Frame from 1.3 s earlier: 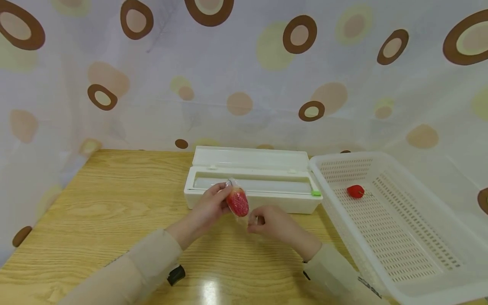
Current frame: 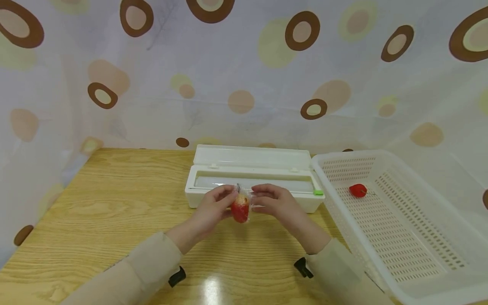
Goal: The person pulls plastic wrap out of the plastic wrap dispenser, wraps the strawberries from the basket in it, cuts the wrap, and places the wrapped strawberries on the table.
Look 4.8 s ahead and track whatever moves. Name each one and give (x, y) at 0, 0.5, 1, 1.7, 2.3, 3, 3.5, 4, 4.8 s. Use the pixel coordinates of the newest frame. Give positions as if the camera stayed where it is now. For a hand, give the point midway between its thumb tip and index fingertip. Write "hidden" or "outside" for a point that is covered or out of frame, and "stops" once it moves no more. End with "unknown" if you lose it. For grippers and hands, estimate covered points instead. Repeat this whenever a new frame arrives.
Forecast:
plastic-wrapped strawberry with pale top: (240, 208) (246, 205) (246, 203) (231, 188) (161, 191) (158, 191) (153, 192) stops
clear plastic wrap sheet: hidden hidden hidden hidden hidden hidden (250, 187) (250, 180) (252, 175)
left hand: (246, 190) (251, 193) (250, 192) (234, 181) (168, 182) (173, 175) (216, 183) (216, 173) (213, 163)
right hand: (256, 194) (253, 190) (252, 193) (255, 179) (290, 189) (298, 191) (298, 193) (297, 185) (301, 169)

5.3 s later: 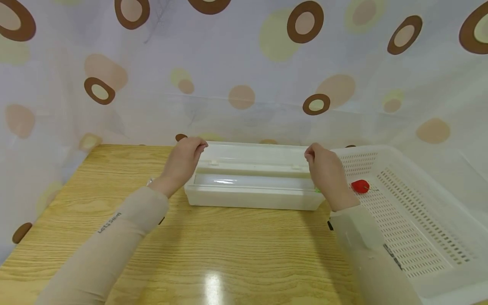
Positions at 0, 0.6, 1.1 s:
left hand: (213, 148) (210, 137) (210, 129)
right hand: (309, 156) (316, 144) (320, 139)

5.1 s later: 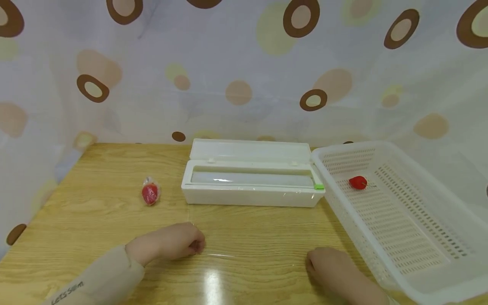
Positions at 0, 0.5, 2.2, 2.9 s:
bright red strawberry: (358, 183) (358, 183) (365, 189) (308, 154)
right hand: (317, 263) (354, 210) (363, 187) (310, 157)

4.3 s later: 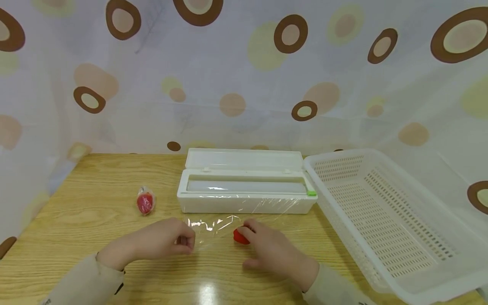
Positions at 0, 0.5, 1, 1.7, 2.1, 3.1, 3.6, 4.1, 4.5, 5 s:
bright red strawberry: (242, 236) (241, 234) (224, 230) (241, 237) (225, 217) (222, 224) (226, 212) (229, 217) stops
clear plastic wrap sheet: (242, 219) (242, 217) (241, 213) (238, 211) (227, 213) (237, 209) (247, 208) stops
left hand: (198, 250) (198, 245) (194, 238) (188, 233) (190, 244) (196, 212) (225, 223) (236, 214) stops
right hand: (246, 243) (248, 238) (243, 232) (243, 236) (224, 216) (223, 221) (226, 208) (232, 206) (253, 227) (269, 205)

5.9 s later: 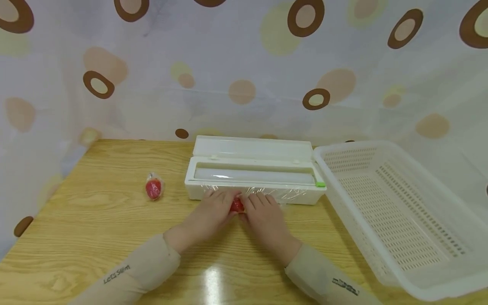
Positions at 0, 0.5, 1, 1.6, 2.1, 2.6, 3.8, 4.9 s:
bright red strawberry: (237, 205) (237, 203) (239, 204) (244, 203) (245, 196) (243, 195) (244, 193) (248, 192)
left hand: (246, 199) (238, 197) (240, 197) (242, 193) (239, 193) (235, 192) (236, 192) (250, 188)

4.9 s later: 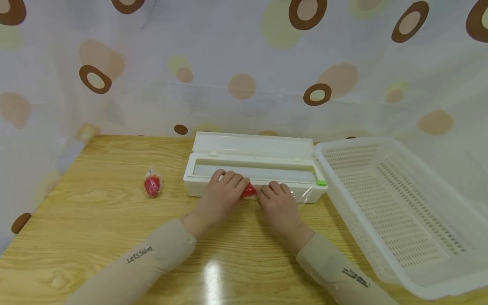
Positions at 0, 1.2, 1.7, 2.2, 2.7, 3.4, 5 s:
bright red strawberry: (248, 190) (247, 194) (245, 202) stops
clear plastic wrap sheet: (259, 191) (267, 195) (226, 193) stops
green slide cutter: (322, 183) (322, 183) (322, 183) (322, 183) (305, 181) (282, 179) hidden
left hand: (250, 185) (250, 189) (256, 176) (321, 181) (324, 183) (291, 182) (198, 177)
right hand: (265, 192) (312, 201) (314, 197) (316, 199) (317, 199) (315, 198) (313, 200)

